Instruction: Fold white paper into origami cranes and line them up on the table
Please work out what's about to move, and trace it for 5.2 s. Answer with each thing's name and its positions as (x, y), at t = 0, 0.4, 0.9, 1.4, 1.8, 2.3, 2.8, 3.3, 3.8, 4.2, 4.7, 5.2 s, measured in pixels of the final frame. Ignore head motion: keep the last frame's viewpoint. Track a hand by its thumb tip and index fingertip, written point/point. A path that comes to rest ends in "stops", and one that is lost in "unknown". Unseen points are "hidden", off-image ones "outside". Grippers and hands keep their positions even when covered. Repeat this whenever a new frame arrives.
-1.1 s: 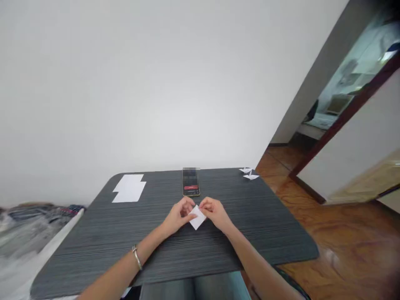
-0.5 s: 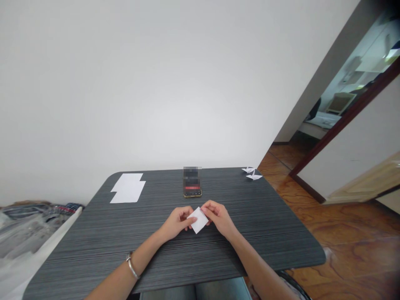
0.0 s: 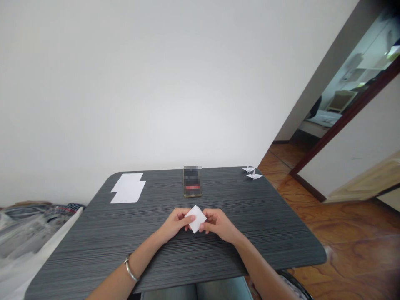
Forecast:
folded white origami paper: (196, 219) (197, 221) (195, 219) (196, 219) (196, 214) (197, 227) (199, 209) stops
left hand: (197, 217)/(197, 225) (199, 220)/(198, 228) (198, 223)/(198, 226) (200, 224)/(198, 227) (197, 219)/(200, 221) (196, 228)/(199, 229) (197, 224)/(198, 201) (200, 226)/(201, 201) (195, 216)/(200, 201) (191, 214)/(197, 202) (189, 209)/(196, 204) (201, 219)/(198, 204)
right hand: (197, 228)/(199, 226) (199, 230)/(197, 227) (203, 215)/(201, 225) (202, 215)/(201, 216) (205, 211)/(200, 213) (203, 226)/(205, 225) (205, 213)/(207, 215) (201, 217)/(201, 220) (201, 216)/(200, 221) (200, 217)/(198, 222) (201, 216)/(200, 219) (203, 214)/(203, 217)

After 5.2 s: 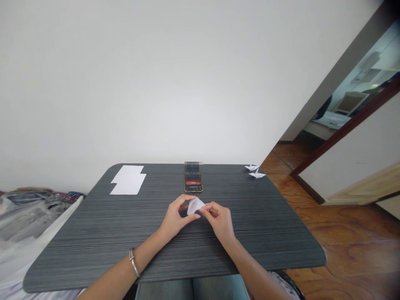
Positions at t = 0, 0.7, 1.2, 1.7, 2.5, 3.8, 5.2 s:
folded white origami paper: (195, 206) (195, 204) (193, 205) (193, 204) (194, 214) (196, 216) (196, 212)
left hand: (199, 215)/(197, 200) (197, 211)/(197, 199) (193, 207)/(194, 200) (194, 207)/(192, 199) (189, 216)/(199, 209) (195, 215)/(202, 209) (195, 211)/(197, 205)
right hand: (201, 209)/(201, 212) (201, 208)/(204, 211) (197, 210)/(198, 207) (197, 210)/(197, 203) (202, 211)/(199, 213) (200, 211)/(196, 211) (197, 212)/(199, 213)

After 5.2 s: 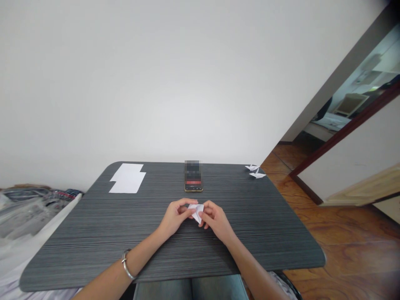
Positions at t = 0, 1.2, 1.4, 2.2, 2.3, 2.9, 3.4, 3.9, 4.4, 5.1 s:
folded white origami paper: (197, 212) (195, 207) stops
left hand: (197, 211)/(198, 205) (194, 206)/(194, 199) (193, 207)/(195, 200) (195, 210)/(197, 195) (193, 208)/(196, 193) (193, 207)/(195, 193) (191, 207)/(195, 194) (192, 207)/(196, 194) (192, 207)/(194, 195) (193, 206)/(197, 197)
right hand: (198, 212)/(200, 213) (199, 208)/(196, 208) (199, 209)/(195, 210) (201, 207)/(199, 207) (201, 207)/(199, 206) (198, 211)/(198, 203) (200, 211)/(196, 205) (200, 211)/(197, 205) (200, 210)/(197, 199) (199, 213)/(194, 200)

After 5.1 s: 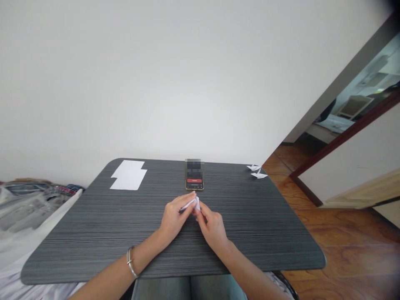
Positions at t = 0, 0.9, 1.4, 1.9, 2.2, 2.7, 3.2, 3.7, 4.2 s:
folded white origami paper: (196, 203) (198, 199) (198, 198) (200, 197) (201, 196) (199, 197) (200, 197) (198, 199) (197, 200)
right hand: (199, 212)/(194, 199) (201, 209)/(197, 197) (200, 210)/(197, 197) (206, 207)/(203, 194) (206, 208)/(203, 194) (204, 209)/(201, 196) (203, 210)/(201, 196) (200, 212)/(198, 198) (200, 213)/(197, 198)

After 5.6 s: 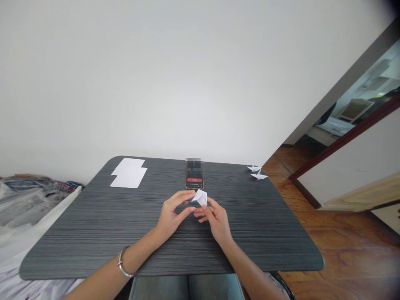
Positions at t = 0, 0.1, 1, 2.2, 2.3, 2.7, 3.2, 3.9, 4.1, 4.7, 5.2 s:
folded white origami paper: (201, 197) (199, 199) (194, 215) stops
left hand: (193, 207)/(196, 196) (194, 209)/(198, 198) (193, 210)/(201, 204) (196, 209)/(200, 203) (196, 210)/(201, 204) (196, 211)/(201, 206) (194, 210)/(196, 210) (197, 211)/(197, 205) (198, 211)/(196, 203) (197, 208)/(194, 211) (197, 207)/(197, 203)
right hand: (203, 204)/(199, 198) (200, 205)/(196, 199) (195, 209)/(189, 210) (202, 208)/(201, 207) (201, 208)/(200, 208) (201, 208)/(201, 209) (201, 209)/(201, 210) (199, 208)/(201, 213) (197, 210)/(200, 212) (198, 208)/(200, 216) (198, 208)/(202, 206)

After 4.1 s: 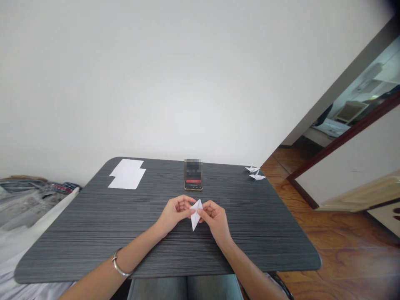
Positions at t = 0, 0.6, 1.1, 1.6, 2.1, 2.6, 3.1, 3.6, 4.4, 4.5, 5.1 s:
folded white origami paper: (196, 214) (195, 214) (196, 213) (195, 219) (194, 223) (194, 223) (195, 217) (195, 215) (196, 216) (194, 214) (194, 209)
left hand: (197, 211)/(195, 203) (196, 208)/(193, 212) (196, 208)/(196, 203) (198, 215)/(195, 208) (200, 220)/(197, 217) (200, 220)/(197, 215) (202, 221)/(199, 225) (200, 217)/(197, 221) (200, 211)/(199, 222) (197, 208)/(197, 220) (195, 204)/(190, 218)
right hand: (196, 210)/(199, 212) (197, 209)/(199, 216) (197, 208)/(201, 206) (198, 207)/(200, 215) (199, 207)/(201, 216) (197, 208)/(202, 216) (200, 205)/(204, 215) (206, 200)/(204, 202) (207, 201)/(205, 213) (212, 199)/(205, 208) (197, 208)/(199, 217)

